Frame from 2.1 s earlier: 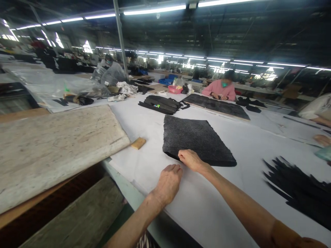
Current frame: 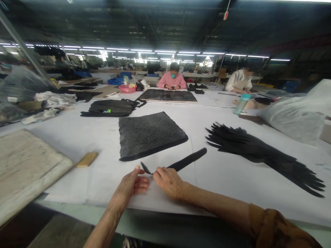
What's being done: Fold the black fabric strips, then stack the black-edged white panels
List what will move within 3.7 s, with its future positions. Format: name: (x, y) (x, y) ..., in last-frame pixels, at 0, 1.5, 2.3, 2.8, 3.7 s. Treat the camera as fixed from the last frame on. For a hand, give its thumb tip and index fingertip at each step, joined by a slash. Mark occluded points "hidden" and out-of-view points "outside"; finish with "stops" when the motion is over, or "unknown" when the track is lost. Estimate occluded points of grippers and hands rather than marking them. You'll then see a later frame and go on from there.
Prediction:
black fabric strip: (178, 165) (172, 177) (173, 177) (176, 180) (162, 188)
left hand: (143, 166)/(146, 173) (131, 198)/(135, 201) (124, 207)/(134, 202) (115, 207)/(129, 202) (112, 218)/(112, 234)
right hand: (161, 177)/(156, 179) (148, 188)/(147, 193) (147, 192)/(143, 194) (152, 195)/(145, 197) (146, 198)/(145, 205)

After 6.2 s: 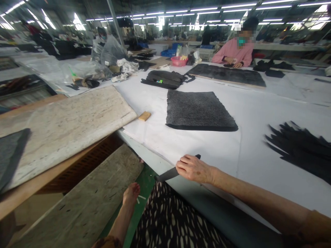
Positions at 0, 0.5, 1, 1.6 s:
left hand: (139, 181)/(138, 182) (175, 168)/(174, 175) (172, 171)/(169, 178) (163, 177)/(161, 187)
right hand: (181, 166)/(182, 171) (183, 166)/(185, 171) (189, 164)/(189, 168) (193, 161)/(193, 167)

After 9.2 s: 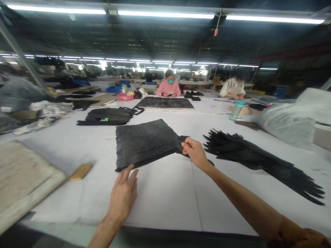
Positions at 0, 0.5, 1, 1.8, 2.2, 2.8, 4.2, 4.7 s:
black fabric strip: (182, 145) (164, 184) (165, 186) (168, 184) (170, 184) (165, 187) (169, 189) (168, 190)
left hand: (135, 178)/(140, 173) (133, 189)/(136, 199) (126, 219)/(132, 192) (135, 207)/(140, 188) (131, 211)/(134, 191) (114, 215)/(124, 205) (117, 226)/(126, 217) (106, 235)/(119, 222)
right hand: (182, 143)/(185, 148) (154, 211)/(148, 212) (178, 186)/(178, 181) (200, 166)/(197, 167) (148, 197)/(141, 198) (143, 202)/(138, 207) (137, 210)/(132, 212) (139, 210)/(131, 212)

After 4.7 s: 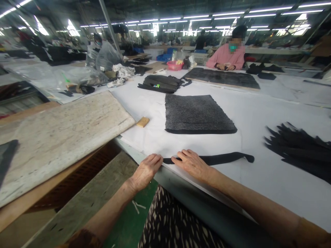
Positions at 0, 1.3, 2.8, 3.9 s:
black fabric strip: (209, 160) (200, 159) (183, 174) (126, 181)
left hand: (158, 165)/(165, 162) (163, 165)/(162, 172) (140, 186)/(139, 192) (122, 194)/(120, 200)
right hand: (181, 162)/(174, 160) (175, 168)/(175, 168) (204, 166)/(197, 169) (204, 160)/(192, 161)

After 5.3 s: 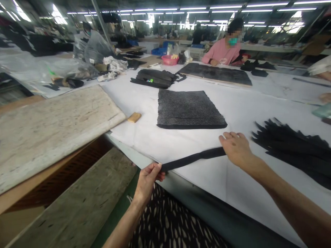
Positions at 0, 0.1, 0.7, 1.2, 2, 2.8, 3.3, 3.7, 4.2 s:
black fabric strip: (195, 157) (198, 155) (194, 160) (192, 161) (175, 170) (177, 170) (171, 173) (168, 175) (166, 176)
left hand: (163, 163)/(163, 172) (162, 163)/(162, 171) (157, 166)/(157, 174) (156, 169)/(155, 177) (157, 171)/(158, 173) (166, 172)/(165, 180) (156, 179)/(153, 189) (155, 178)/(152, 187) (153, 180)/(151, 190)
right hand: (229, 147)/(220, 145) (205, 152)/(200, 156) (197, 156)/(193, 160) (198, 156)/(194, 162) (178, 169)/(181, 173) (190, 161)/(186, 166) (182, 164)/(181, 170) (177, 166)/(178, 171) (184, 162)/(182, 168)

